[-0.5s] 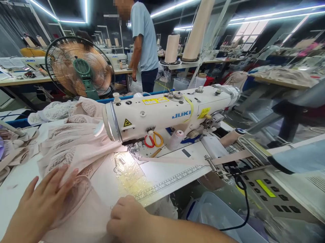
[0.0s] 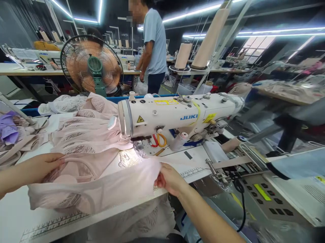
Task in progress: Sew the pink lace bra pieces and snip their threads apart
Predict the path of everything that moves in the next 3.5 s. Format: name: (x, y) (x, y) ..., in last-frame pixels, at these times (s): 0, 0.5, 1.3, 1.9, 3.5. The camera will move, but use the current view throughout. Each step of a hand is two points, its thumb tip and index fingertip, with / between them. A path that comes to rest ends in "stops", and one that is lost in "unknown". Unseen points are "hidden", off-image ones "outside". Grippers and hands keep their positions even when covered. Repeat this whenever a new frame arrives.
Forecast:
pink lace bra piece: (86, 179) (86, 175) (82, 177) (82, 173) (84, 161)
right hand: (153, 162)/(153, 171) (119, 189)/(123, 173) (131, 189)/(129, 173) (133, 190)/(132, 171) (123, 175)/(127, 155)

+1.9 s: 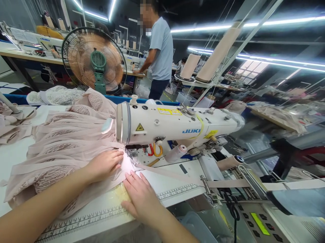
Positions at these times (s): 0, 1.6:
pink lace bra piece: (63, 179) (67, 165)
left hand: (119, 164)/(124, 158) (112, 166)/(123, 164)
right hand: (120, 205)/(122, 182) (111, 184)/(118, 161)

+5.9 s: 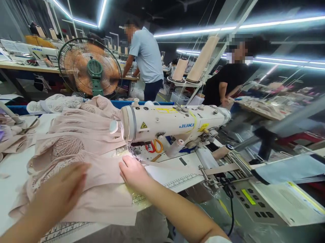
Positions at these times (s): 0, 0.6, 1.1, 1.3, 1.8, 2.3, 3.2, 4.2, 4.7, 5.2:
pink lace bra piece: (76, 186) (74, 184) (72, 182) (71, 178) (73, 173) (74, 174) (73, 173) (89, 189) (87, 187) (87, 186)
left hand: (79, 175)/(89, 165) (128, 166)/(128, 157) (128, 160)/(127, 154) (127, 157)/(126, 152) (121, 176)/(131, 165) (115, 166)/(127, 163) (114, 153)/(122, 152) unknown
right hand: (120, 172)/(119, 167) (139, 190)/(134, 181) (132, 193)/(132, 177) (131, 192)/(131, 176) (126, 188)/(126, 169) (131, 184)/(128, 173) (104, 223)/(111, 214) (151, 185)/(149, 189) (125, 186)/(127, 179) (117, 190)/(116, 167)

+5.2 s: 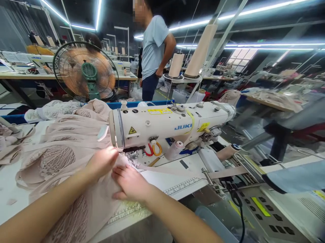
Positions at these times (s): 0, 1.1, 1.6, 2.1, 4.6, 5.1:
pink lace bra piece: (79, 197) (78, 195) (80, 193) (73, 192) (62, 145) (62, 145)
left hand: (117, 154)/(119, 155) (121, 167)/(125, 159) (121, 167)/(124, 160) (122, 187)/(128, 178) outside outside/(83, 241)
right hand: (111, 199)/(111, 174) (125, 193)/(124, 180) (132, 195)/(129, 180) (126, 190)/(125, 174) unknown

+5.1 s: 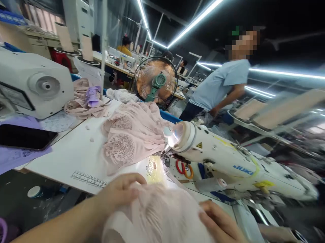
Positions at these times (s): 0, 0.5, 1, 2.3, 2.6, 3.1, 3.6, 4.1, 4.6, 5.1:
pink lace bra piece: (157, 216) (118, 152) (119, 154) (132, 145) (130, 144) (130, 142) (131, 139) (125, 145) (134, 159) (137, 161)
right hand: (191, 208)/(190, 214) (158, 168)/(155, 168) (155, 182)/(154, 169) (151, 178)/(156, 167) (150, 178)/(154, 168) (156, 184)/(156, 175) (157, 184)/(156, 176) (117, 192)/(121, 196) (157, 202)/(157, 204) (170, 182)/(167, 182)

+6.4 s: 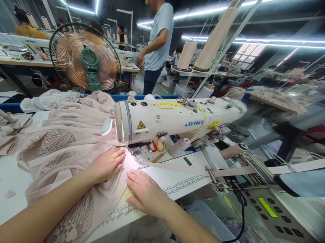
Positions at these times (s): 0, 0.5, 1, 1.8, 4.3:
pink lace bra piece: (74, 189) (75, 185) (70, 182) (70, 176) (61, 173)
left hand: (122, 163)/(126, 156) (122, 159)/(126, 154) (114, 184)/(125, 174) (115, 175)/(129, 168) (58, 204)/(62, 184)
right hand: (126, 203)/(125, 182) (124, 198)/(124, 177) (127, 183)/(127, 168) (124, 182)/(129, 168) unknown

